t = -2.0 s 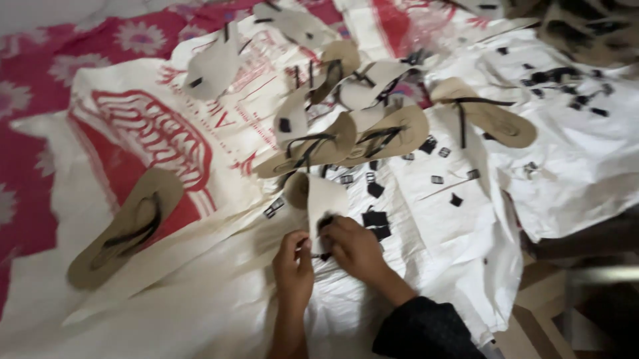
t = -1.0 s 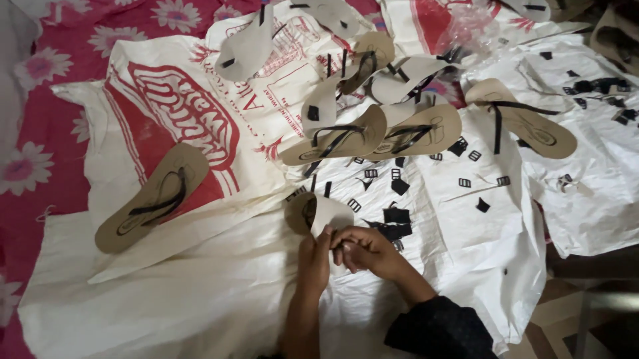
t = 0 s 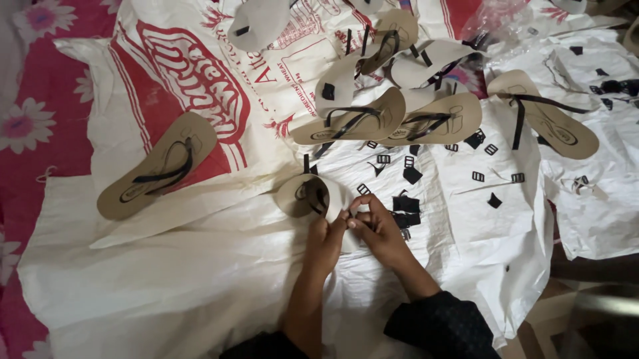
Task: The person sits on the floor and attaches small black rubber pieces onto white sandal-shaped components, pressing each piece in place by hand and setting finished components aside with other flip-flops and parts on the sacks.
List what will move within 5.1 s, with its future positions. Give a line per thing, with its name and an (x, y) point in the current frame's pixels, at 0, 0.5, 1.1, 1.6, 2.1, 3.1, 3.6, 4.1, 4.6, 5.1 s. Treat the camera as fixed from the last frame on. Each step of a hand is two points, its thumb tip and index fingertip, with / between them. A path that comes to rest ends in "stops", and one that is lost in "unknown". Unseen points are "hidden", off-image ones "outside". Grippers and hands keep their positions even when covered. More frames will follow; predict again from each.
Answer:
tan and white sandal sole with black straps: (321, 199) (319, 200) (327, 205) (333, 207) (335, 205) (343, 198) (338, 195) (339, 191) (336, 188) (336, 186)
left hand: (345, 215)/(339, 233) (343, 217)/(346, 229) (338, 211)/(344, 221) (342, 217)/(347, 225) (338, 214)/(348, 215) (346, 216)/(355, 229) (355, 225)/(354, 236) (348, 218)/(351, 229) (348, 224)/(345, 237) (352, 223)/(351, 225)
right hand: (351, 222)/(352, 210) (348, 230)/(352, 220) (362, 223)/(360, 233) (354, 231)/(366, 235) (351, 232)/(350, 222) (358, 237)/(358, 235) (357, 230)/(357, 230) (357, 227)/(359, 220) stops

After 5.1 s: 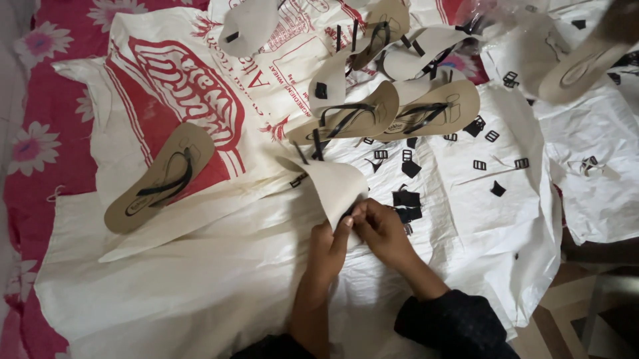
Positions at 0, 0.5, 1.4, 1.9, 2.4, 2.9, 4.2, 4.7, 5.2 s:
tan and white sandal sole with black straps: (332, 184) (332, 189) (333, 190) (336, 189) (341, 186) (336, 187) (331, 189) (417, 97) (406, 80)
small black rubber piece: (348, 212) (347, 215) (350, 212) (352, 214) (352, 209) (352, 214) (347, 214) (419, 130) (402, 100)
left hand: (351, 221)/(350, 223) (340, 215)/(345, 213) (343, 216)/(351, 214) (348, 215)/(347, 210) (354, 214)/(349, 205) (341, 216)/(349, 212) (342, 222)/(340, 208) (328, 207)/(335, 190) (331, 198)/(338, 185)
right hand: (354, 224)/(354, 221) (349, 226)/(352, 215) (350, 221)/(365, 180) (354, 227)/(357, 191) (353, 215)/(366, 194) (350, 222)/(363, 184) (358, 216)/(359, 191) (431, 150)/(465, 108) (388, 210)/(382, 194)

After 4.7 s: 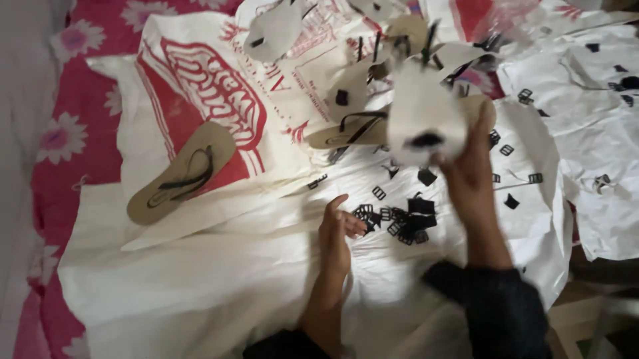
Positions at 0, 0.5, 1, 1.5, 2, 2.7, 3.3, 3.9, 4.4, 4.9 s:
tan and white sandal sole with black straps: (423, 108) (414, 93) stops
tan and white sandal sole with black straps: (184, 175) (184, 175) (184, 175) (185, 166) (297, 112) (379, 198) (380, 188) (342, 200) (346, 201) (331, 200)
small black rubber piece: (425, 140) (410, 112) stops
left hand: (338, 212)/(344, 197) (341, 203)/(347, 192) (332, 203)/(336, 192) (293, 208)/(301, 201) (316, 207)/(330, 203) (378, 227)/(380, 213) (381, 222)/(379, 213) (363, 222)/(342, 199) (364, 210)/(360, 202) (349, 207)/(343, 199)
right hand: (440, 157)/(473, 117) (402, 213)/(396, 197) (336, 230)/(335, 226) (222, 179)/(193, 164) (320, 165)/(319, 147) (399, 197)/(399, 184) (397, 199)/(402, 176) (431, 181)/(432, 171) (419, 190)/(417, 187) (438, 183)/(443, 166)

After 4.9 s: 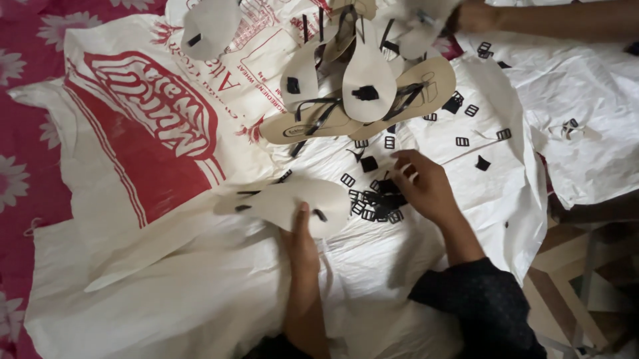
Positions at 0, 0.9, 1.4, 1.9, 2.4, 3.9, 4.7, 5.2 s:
tan and white sandal sole with black straps: (288, 204) (251, 228) (240, 236) (298, 224) (315, 214) (331, 198) (325, 196) (327, 195)
small black rubber piece: hidden hidden hidden hidden hidden (365, 190) (339, 217) (341, 215)
left hand: (308, 207)/(304, 199) (255, 248)/(248, 242) (229, 259)/(225, 248) (285, 223)/(291, 216) (321, 215)/(321, 222) (332, 214)/(328, 213) stops
right hand: (395, 170)/(398, 151) (339, 214)/(331, 199) (348, 207)/(339, 197) (349, 199)/(347, 180) (402, 171)/(404, 147) (368, 193)/(365, 193) (348, 219)/(340, 210) (352, 215)/(347, 212)

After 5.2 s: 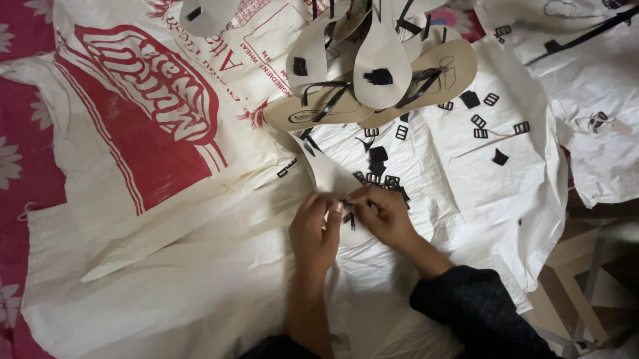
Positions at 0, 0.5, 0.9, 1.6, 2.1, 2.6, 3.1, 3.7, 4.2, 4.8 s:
left hand: (337, 204)/(336, 202) (336, 205)/(339, 205) (337, 216)/(334, 222) (340, 213)/(340, 222) (343, 219)/(343, 231) (342, 212)/(347, 222) (349, 212)/(346, 220) (343, 210)/(350, 220) (337, 203)/(343, 216) (351, 209)/(353, 208)
right hand: (358, 204)/(352, 201) (350, 207)/(347, 201) (344, 222)/(350, 219) (351, 222)/(348, 217) (348, 233)/(352, 229) (355, 219)/(354, 217) (356, 211)/(357, 210) (353, 218)/(349, 209) (357, 207)/(356, 200) (360, 195)/(360, 204)

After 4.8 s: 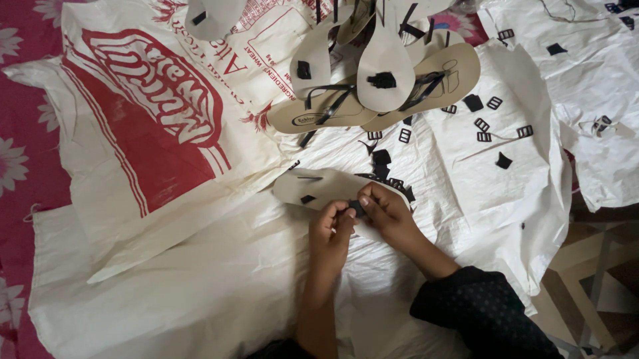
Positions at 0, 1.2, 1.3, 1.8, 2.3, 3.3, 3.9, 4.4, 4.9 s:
left hand: (353, 212)/(355, 211) (346, 209)/(349, 206) (346, 209)/(349, 204) (343, 207)/(347, 205) (341, 205)/(343, 202) (343, 206)/(342, 196) (345, 205)/(345, 209) (344, 204)/(343, 209) (347, 208)/(343, 217)
right hand: (362, 199)/(362, 207) (355, 208)/(353, 201) (356, 208)/(353, 200) (353, 206)/(352, 201) (351, 207)/(352, 202) (353, 206)/(352, 193) (352, 208)/(351, 194) (350, 211)/(352, 200) (352, 213)/(356, 208)

